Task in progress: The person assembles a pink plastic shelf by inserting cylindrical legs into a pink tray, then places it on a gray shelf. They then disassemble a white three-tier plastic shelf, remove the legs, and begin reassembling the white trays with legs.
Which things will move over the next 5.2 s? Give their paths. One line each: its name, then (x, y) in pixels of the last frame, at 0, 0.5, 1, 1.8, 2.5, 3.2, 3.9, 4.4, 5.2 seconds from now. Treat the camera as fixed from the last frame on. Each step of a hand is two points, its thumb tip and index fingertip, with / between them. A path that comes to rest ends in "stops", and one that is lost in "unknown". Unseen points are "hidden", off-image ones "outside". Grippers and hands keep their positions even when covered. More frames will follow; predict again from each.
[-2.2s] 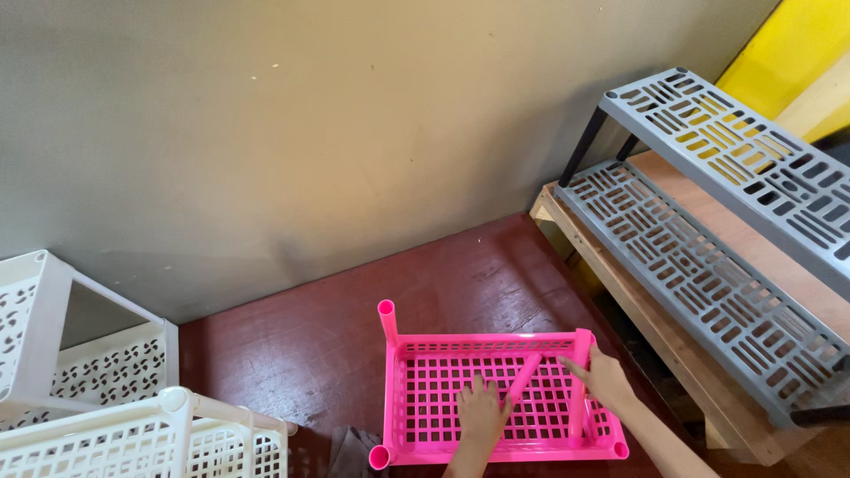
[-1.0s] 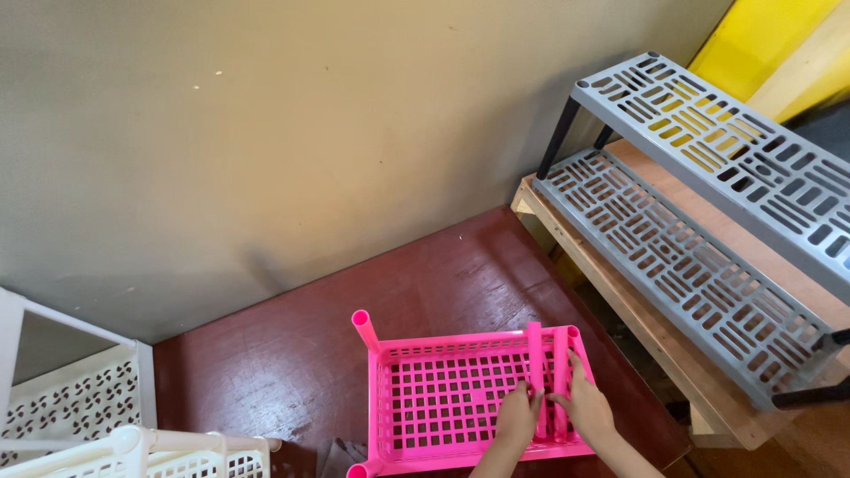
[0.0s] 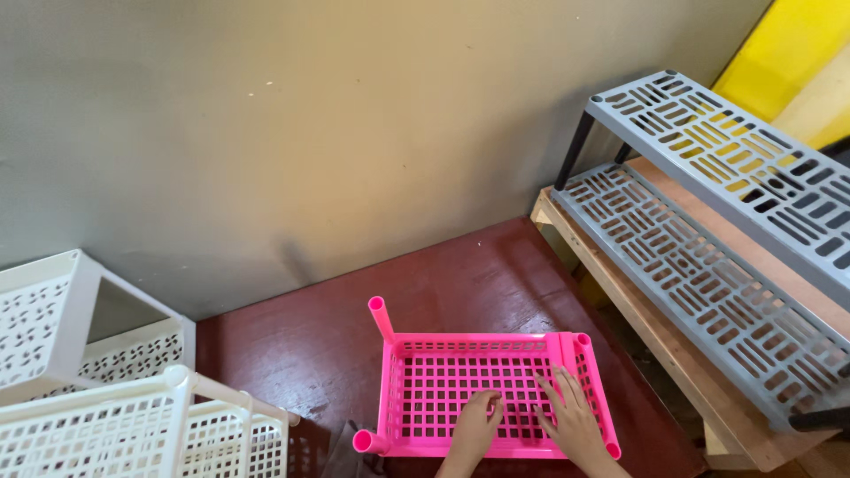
pink perforated tray: (491, 396) (491, 396) (491, 394) (496, 384) (498, 380) stops
pink cylindrical leg: (372, 442) (372, 442) (370, 443) (377, 398) (378, 383) (373, 386) (374, 386) (399, 359) (546, 367)
left hand: (500, 406)/(497, 398) (464, 428)/(453, 409) (395, 434)/(363, 453) (378, 379)/(384, 387) (396, 372)/(395, 386) (392, 368)/(390, 387) (378, 365)/(385, 378) (417, 345)/(400, 335) (544, 377)/(542, 356)
right hand: (538, 409)/(541, 376) (506, 465)/(502, 407) (505, 468)/(500, 409) (508, 448)/(505, 402) (514, 445)/(504, 400) (514, 442)/(505, 396) (512, 445)/(504, 397) (505, 446)/(505, 397) (536, 399)/(558, 370)

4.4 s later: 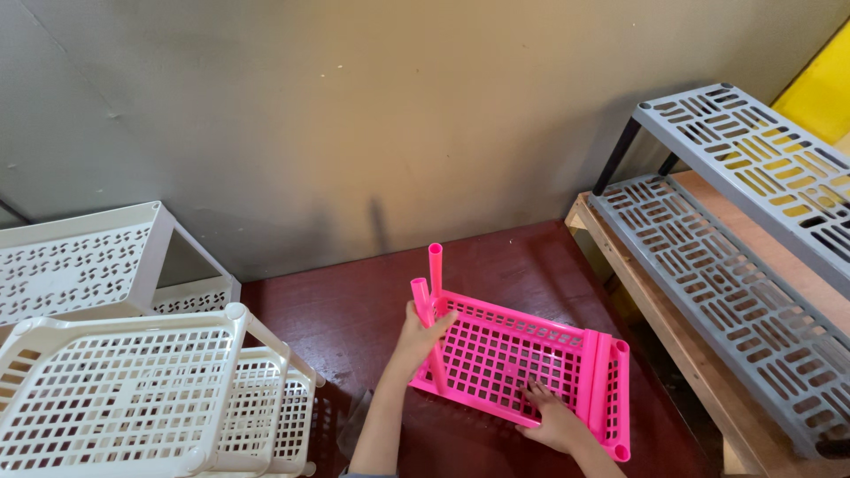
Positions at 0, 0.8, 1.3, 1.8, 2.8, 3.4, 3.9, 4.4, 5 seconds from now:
pink cylindrical leg: (429, 332) (568, 362) (578, 363) (592, 361) stops
pink cylindrical leg: (436, 270) (436, 270) (436, 270) (496, 227) (447, 222) (442, 231) (441, 231) (440, 228) (439, 210)
left hand: (446, 321)/(431, 311) (564, 372)/(564, 353) (567, 379)/(564, 370) (451, 274)/(416, 263) (436, 255)/(436, 261) (439, 263)/(436, 276) (442, 257)/(439, 269) (437, 246)/(434, 262) (452, 239)/(434, 238)
right hand: (519, 431)/(523, 386) (554, 392)/(579, 367) (563, 403)/(574, 371) (568, 397)/(575, 362) (549, 418)/(524, 373) (548, 426)/(529, 380) stops

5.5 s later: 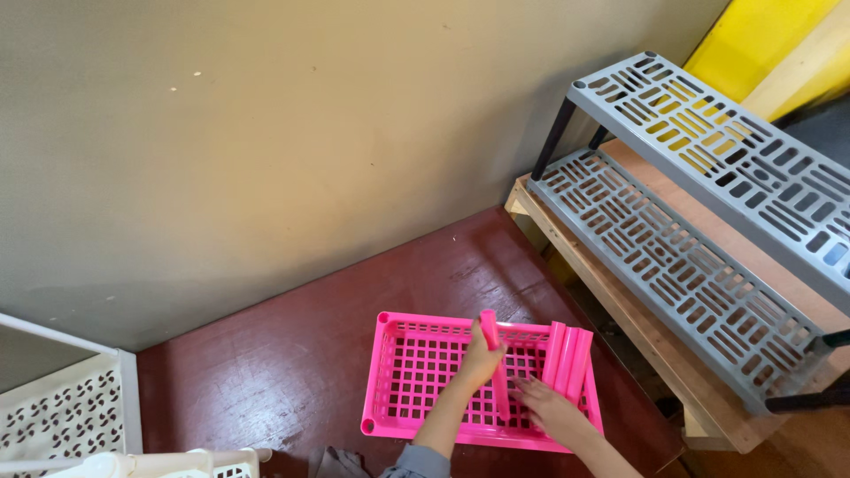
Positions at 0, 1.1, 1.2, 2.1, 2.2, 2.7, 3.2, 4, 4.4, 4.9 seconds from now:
pink perforated tray: (475, 378) (498, 365) (511, 358) outside outside outside outside outside outside outside
pink cylindrical leg: (495, 361) outside stops
left hand: (507, 346)/(484, 316) (378, 336)/(359, 337) (385, 332)/(361, 334) (594, 398)/(595, 377) (650, 417)/(651, 398) outside outside outside outside outside
right hand: (525, 417)/(508, 389) (606, 385)/(619, 400) (631, 391)/(634, 405) outside outside outside outside outside outside outside

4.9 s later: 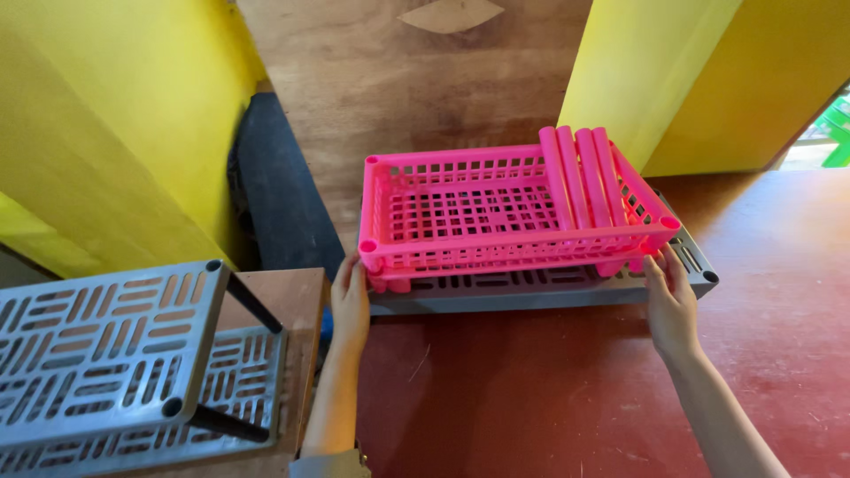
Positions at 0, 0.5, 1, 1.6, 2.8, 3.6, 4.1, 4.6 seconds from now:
left hand: (360, 263)/(364, 248) (309, 377)/(309, 353) outside outside unknown
right hand: (649, 259)/(659, 239) (535, 361)/(542, 319) (417, 446)/(409, 397) outside outside unknown

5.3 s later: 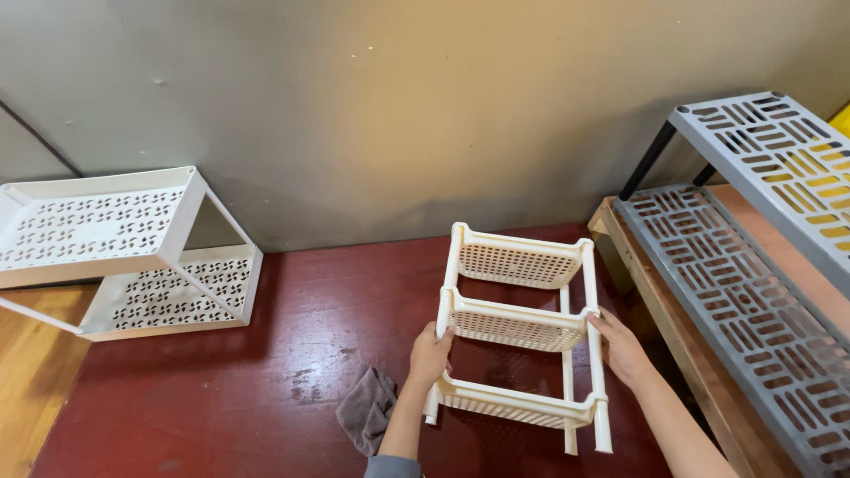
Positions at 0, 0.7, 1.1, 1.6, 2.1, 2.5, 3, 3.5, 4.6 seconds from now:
white three-tier plastic shelf: (515, 325) (507, 306) (508, 306) (507, 307) (509, 310) (508, 307) (506, 309) (509, 308) (499, 312)
short white shelf leg: (602, 428) (602, 389) (602, 367) (603, 388) (604, 408) (605, 424) (640, 393) hidden hidden
short white shelf leg: (432, 406) hidden hidden hidden hidden hidden hidden (450, 367) (452, 375)
left hand: (451, 327)/(450, 332) (451, 318)/(443, 315) (450, 319)/(444, 318) (449, 319)/(442, 319) (448, 319)/(441, 320) (448, 319)/(442, 318) (447, 316)/(440, 314) (457, 360)/(452, 376) (454, 376)/(447, 381)
right hand: (593, 315)/(584, 305) (600, 338)/(605, 344) (615, 333)/(592, 345) (612, 341)/(619, 338) (600, 353)/(630, 342) (622, 379)/(610, 384) (631, 386)/(635, 373) (545, 383)/(557, 354) (545, 386)/(558, 369)

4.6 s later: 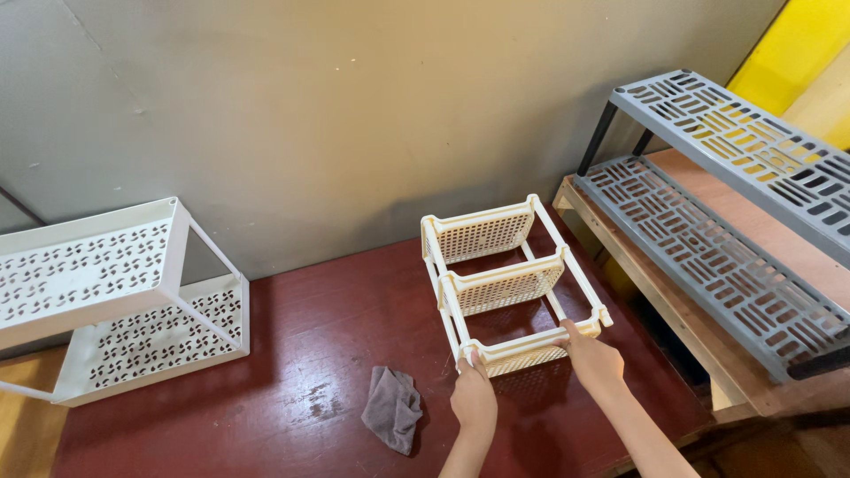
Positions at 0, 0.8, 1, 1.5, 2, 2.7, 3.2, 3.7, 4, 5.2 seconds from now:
short white shelf leg: hidden hidden hidden hidden hidden hidden (575, 346) (550, 372) (529, 379) (392, 334)
short white shelf leg: (469, 357) (475, 362) (477, 363) (481, 374) (486, 373) (482, 406) (526, 397) (536, 383) (525, 395) (385, 341)
left hand: (476, 353)/(468, 361) (480, 360)/(486, 378) (472, 353)/(492, 373) (464, 357)/(488, 377) (473, 360)/(492, 379) (472, 391)/(490, 395) (528, 391)/(529, 387) (545, 386)/(534, 366) (541, 398)/(530, 378) (395, 335)/(388, 331)
right hand: (559, 343)/(565, 327) (564, 343)/(569, 328) (564, 341)/(568, 328) (564, 341)/(570, 326) (565, 342)/(570, 327) (558, 340)/(565, 323) (565, 347)/(567, 328) (547, 380)/(542, 362) (538, 376)/(520, 369) (471, 342)/(495, 350)

